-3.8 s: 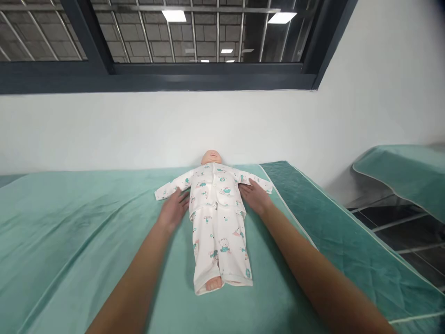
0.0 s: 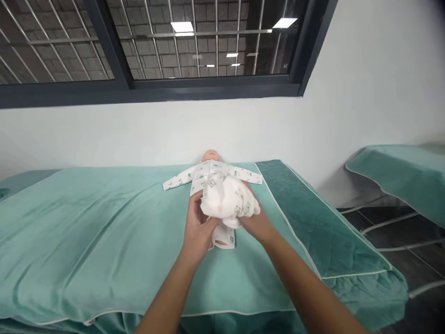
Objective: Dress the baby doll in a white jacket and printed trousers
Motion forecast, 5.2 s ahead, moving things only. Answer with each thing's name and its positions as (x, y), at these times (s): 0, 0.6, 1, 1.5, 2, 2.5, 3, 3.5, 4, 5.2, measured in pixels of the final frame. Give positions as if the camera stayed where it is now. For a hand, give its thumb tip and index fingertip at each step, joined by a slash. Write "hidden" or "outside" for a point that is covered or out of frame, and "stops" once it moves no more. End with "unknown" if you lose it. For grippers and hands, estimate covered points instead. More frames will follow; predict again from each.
white printed baby jacket: (207, 172) (207, 172) (210, 182) (211, 181) (211, 180) (210, 179) (210, 179) (210, 179) (213, 175) (210, 178)
bundle of cream baby clothes: (227, 198) (256, 208) (262, 199) stops
left hand: (221, 212)/(209, 193) (199, 168)/(202, 165) (207, 163)/(213, 161) (205, 165)/(211, 161) (206, 165)/(210, 160) (207, 168)/(211, 167) (208, 168)/(211, 167) (210, 168)/(211, 168) (209, 176)/(211, 177) (209, 177)/(213, 178)
right hand: (226, 210)/(231, 181) (254, 197)/(253, 177) (210, 162)/(212, 163) (208, 163)/(213, 164) (213, 160)/(213, 163) (213, 161)/(215, 161) (214, 167)/(212, 168) (213, 166)/(212, 168) (217, 162)/(217, 164) (212, 167)/(212, 171)

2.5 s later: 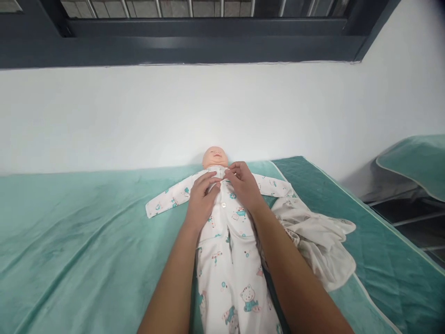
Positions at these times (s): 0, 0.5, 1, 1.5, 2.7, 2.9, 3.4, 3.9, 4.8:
white printed baby jacket: (224, 203) (224, 202) (225, 203) (230, 200) (227, 207) (227, 205) (194, 207) (187, 207) (196, 210)
bundle of cream baby clothes: (317, 238) (317, 238) (317, 238) (317, 238) (317, 238) (317, 238) (317, 238) (318, 255) (294, 209)
left hand: (218, 185)/(223, 181) (220, 185)/(224, 182) (223, 185)/(224, 184) (226, 202)/(228, 203) (226, 205)/(231, 207) (223, 205)/(220, 207) (184, 201)/(183, 196) (164, 215)/(171, 204) (193, 182)/(195, 175)
right hand: (227, 173)/(229, 171) (229, 183)/(226, 183) (228, 181)/(227, 184) (237, 177)/(236, 178) (232, 189)/(230, 193) (234, 187)/(233, 191) (251, 191)/(255, 185) (279, 247)/(263, 219) (229, 174)/(233, 169)

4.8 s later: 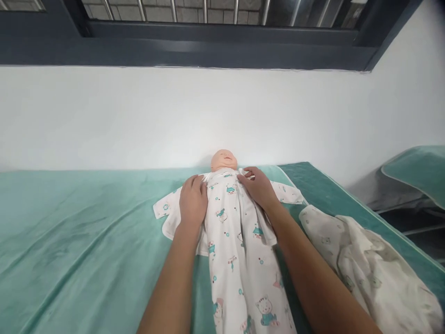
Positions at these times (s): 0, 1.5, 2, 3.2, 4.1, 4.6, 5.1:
baby doll: (232, 211) (232, 211) (232, 211) (248, 209) (240, 215) (240, 207) (240, 207)
white printed baby jacket: (206, 212) (194, 203) (192, 214) (198, 215) (194, 218) (197, 220) (208, 215)
left hand: (204, 183)/(205, 177) (192, 182)/(194, 184) (192, 184)/(194, 187) (182, 188)/(189, 186) (190, 193)/(192, 187) (188, 194)/(189, 191) (190, 192)/(197, 179)
right hand: (240, 176)/(244, 172) (213, 179)/(208, 173) (200, 194)/(196, 188) (219, 175)/(218, 175) (203, 187)/(204, 184) (244, 171)/(239, 168) (267, 182)/(261, 174)

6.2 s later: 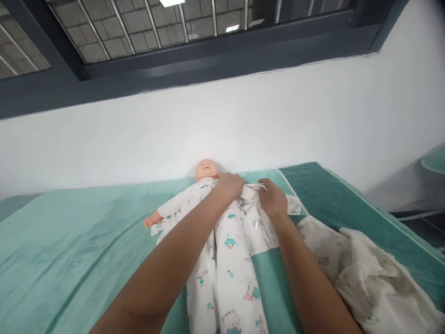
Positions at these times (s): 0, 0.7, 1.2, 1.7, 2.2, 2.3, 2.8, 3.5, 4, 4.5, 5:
white printed baby jacket: (259, 221) (261, 221) (262, 225) (269, 226) stops
white printed baby trousers: (222, 274) (222, 274) (222, 274) (222, 274) (215, 264) (216, 267) (216, 289) (222, 304) (221, 323) (222, 326) outside
left hand: (238, 194)/(242, 191) (238, 187)/(242, 186) (241, 188)/(247, 184) (220, 192)/(225, 187) (207, 197)/(203, 196) (207, 197)/(205, 200) (205, 202)/(203, 204) (198, 236)/(191, 229) (194, 252)/(189, 246) (191, 261)/(187, 270) (208, 330)/(193, 298)
right hand: (265, 189)/(260, 182) (265, 190)/(262, 186) (269, 191)/(266, 182) (244, 185)/(240, 179) (214, 204)/(216, 189) (211, 209)/(215, 192) (229, 196)/(233, 205) (235, 242)/(242, 232) (242, 254)/(247, 254) (244, 263)/(259, 278) (237, 331)/(247, 292)

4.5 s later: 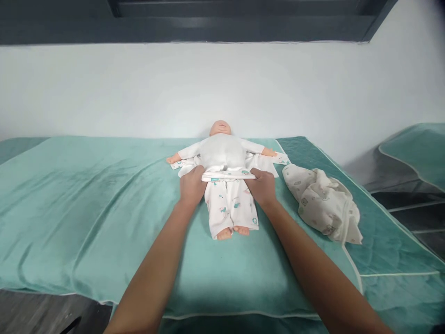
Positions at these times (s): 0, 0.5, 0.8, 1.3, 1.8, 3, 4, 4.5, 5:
white printed baby trousers: (229, 200) (230, 203) (230, 205) (227, 204) (231, 208) (236, 232) (318, 277) (297, 241) (222, 201)
left hand: (207, 175)/(204, 180) (221, 202)/(210, 191) (218, 197)/(206, 201) (219, 205)/(213, 199) (230, 250)/(218, 207) (217, 239)/(192, 232) unknown
right hand: (244, 177)/(253, 184) (239, 201)/(245, 190) (241, 196)/(248, 196) (241, 204)/(246, 200) (241, 245)/(244, 214) (284, 250)/(323, 223) unknown

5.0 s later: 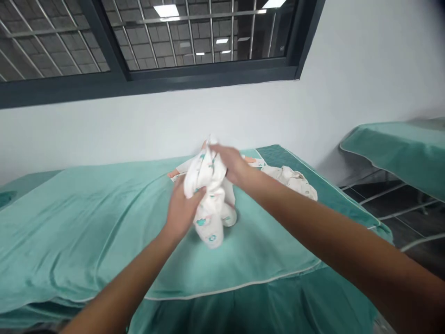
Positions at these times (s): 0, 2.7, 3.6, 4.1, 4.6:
white printed baby jacket: (182, 171) (182, 171) (211, 189) (229, 177) (201, 210)
white printed baby trousers: (210, 193) (198, 215) hidden hidden hidden
left hand: (204, 187)/(200, 178) (117, 186)/(122, 194) (207, 192)/(211, 193) (223, 178)/(229, 171) (206, 219)/(191, 199)
right hand: (206, 145)/(210, 149) (165, 159)/(170, 166) (218, 183)/(215, 184) (228, 189)/(223, 181) unknown

